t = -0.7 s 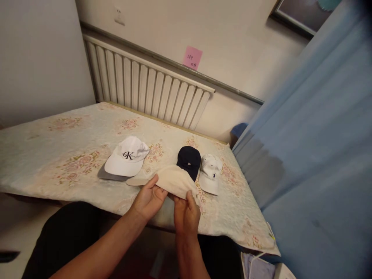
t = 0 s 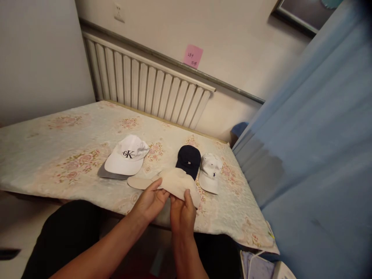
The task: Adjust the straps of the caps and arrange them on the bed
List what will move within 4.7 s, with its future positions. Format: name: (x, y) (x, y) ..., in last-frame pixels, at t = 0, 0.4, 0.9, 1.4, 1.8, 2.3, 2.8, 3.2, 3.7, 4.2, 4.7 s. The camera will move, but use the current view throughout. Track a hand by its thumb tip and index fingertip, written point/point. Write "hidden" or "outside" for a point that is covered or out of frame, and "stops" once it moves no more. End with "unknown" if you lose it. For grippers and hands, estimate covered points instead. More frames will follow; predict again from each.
beige baseball cap: (173, 183) (174, 182) (175, 181) (176, 182) (176, 184) (175, 189) (173, 191) (172, 191) (172, 190) (172, 191) (172, 194)
left hand: (163, 179)/(167, 171) (166, 181)/(166, 170) (157, 178)/(159, 166) (167, 188)/(166, 170) (150, 178)/(159, 172) (154, 179)/(163, 176) (156, 183)/(163, 181) (155, 183)/(162, 181) (155, 183)/(161, 180) (154, 181)/(163, 180) (155, 183)/(165, 185)
right hand: (189, 188)/(188, 177) (186, 189)/(190, 178) (188, 188)/(188, 178) (190, 188)/(189, 179) (195, 189)/(192, 180) (197, 190)/(190, 184) (198, 191)/(190, 185) (195, 190)/(188, 185) stops

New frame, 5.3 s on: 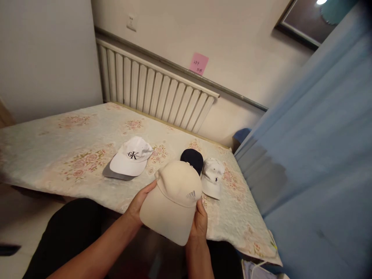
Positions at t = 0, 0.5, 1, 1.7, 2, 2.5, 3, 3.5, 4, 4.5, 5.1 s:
beige baseball cap: (174, 199) (173, 199) (169, 198) (163, 184) (159, 183) (158, 183) (159, 186) (157, 185) (157, 185) (157, 184) (154, 180)
left hand: (161, 182)/(174, 188) (160, 182)/(173, 188) (157, 179)/(171, 188) (156, 168)/(168, 176) (151, 169)/(163, 176) (150, 169)/(162, 177) (151, 170)/(163, 180) (150, 170)/(163, 180) (150, 171)/(162, 180) (150, 170)/(162, 178) (147, 166)/(159, 170)
right hand: (198, 194)/(189, 192) (195, 195)/(182, 193) (190, 195)/(181, 192) (178, 185)/(174, 183) (174, 183)/(171, 181) (172, 184)/(170, 182) (172, 188)/(170, 187) (168, 190)/(168, 187) (168, 190)/(169, 188) (167, 192)/(169, 190) (164, 194)/(164, 191)

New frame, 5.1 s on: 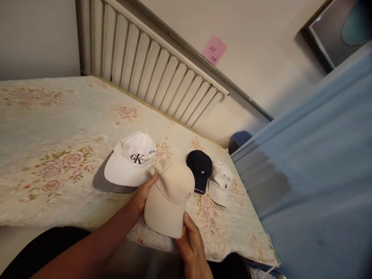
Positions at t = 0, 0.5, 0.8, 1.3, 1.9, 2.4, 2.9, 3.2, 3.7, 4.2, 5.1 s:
beige baseball cap: (170, 194) (174, 187) (175, 187) (179, 186) (178, 186) (181, 188) (186, 192) (185, 192) (187, 194) (190, 193) (190, 193)
left hand: (161, 175)/(174, 180) (163, 177)/(170, 173) (167, 181)/(174, 177) (160, 175)/(165, 167) (166, 182)/(172, 177) (167, 183)/(174, 179) (165, 181)/(169, 177) (162, 179)/(166, 173) (165, 182)/(171, 179) (164, 181)/(169, 177) (162, 181)/(172, 182)
right hand: (185, 213)/(182, 207) (200, 206)/(192, 201) (189, 205)/(187, 194) (194, 209)/(196, 198) (184, 205)/(186, 193) (183, 197)/(181, 186) (190, 204)/(184, 196) (191, 204)/(184, 197) (186, 196)/(190, 184) (194, 197)/(198, 186) (192, 198)/(200, 186)

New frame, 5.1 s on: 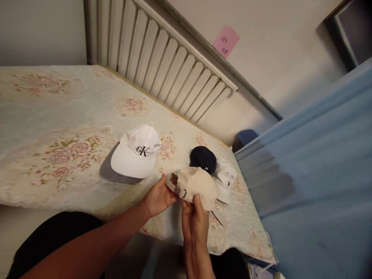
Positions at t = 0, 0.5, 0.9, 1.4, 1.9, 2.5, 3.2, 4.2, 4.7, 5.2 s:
beige baseball cap: (195, 188) (191, 181) (184, 169) (183, 180) (185, 176) (183, 178) (184, 176) (185, 176) (186, 178) (186, 181)
left hand: (167, 174)/(176, 175) (165, 170)/(173, 169) (161, 165)/(165, 157) (165, 169)/(169, 164) (163, 166)/(170, 159) (167, 172)/(174, 171) (164, 169)/(170, 164) (167, 170)/(172, 165) (167, 170)/(172, 165) (168, 172)/(175, 168)
right hand: (197, 193)/(205, 182) (205, 189)/(207, 176) (204, 173)/(200, 163) (199, 199)/(191, 188) (200, 197)/(197, 187) (190, 198)/(189, 187) (195, 194)/(196, 185) (191, 198)/(195, 188) (188, 200)/(190, 192) (184, 201)/(187, 192)

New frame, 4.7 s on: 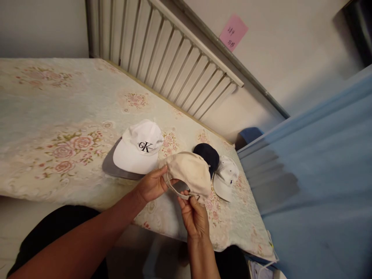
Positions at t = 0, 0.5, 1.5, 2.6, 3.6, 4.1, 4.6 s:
beige baseball cap: (188, 174) (189, 178) (189, 177) (186, 177) (195, 189) (196, 195) (193, 199)
left hand: (169, 167)/(175, 161) (170, 168)/(178, 164) (172, 170)/(179, 167) unknown
right hand: (190, 197)/(192, 189) (186, 197)/(190, 189) (189, 195)/(187, 195) (170, 202)/(176, 189) (185, 203)/(178, 207) unknown

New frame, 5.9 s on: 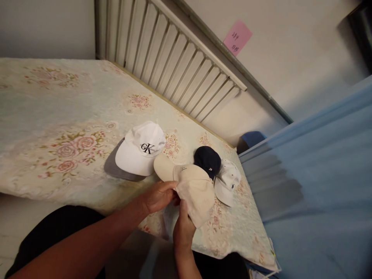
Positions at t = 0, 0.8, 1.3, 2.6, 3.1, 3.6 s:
beige baseball cap: (190, 190) (190, 185) (190, 183) (182, 197) (183, 197) (181, 202)
left hand: (179, 183)/(183, 189) (174, 181)/(184, 167) (171, 175)/(182, 164) (172, 173)/(186, 182) (174, 175)/(185, 183) (175, 178)/(185, 179)
right hand: (184, 200)/(182, 196) (189, 199)/(186, 197) (199, 193)/(207, 185) (202, 197)/(200, 193) stops

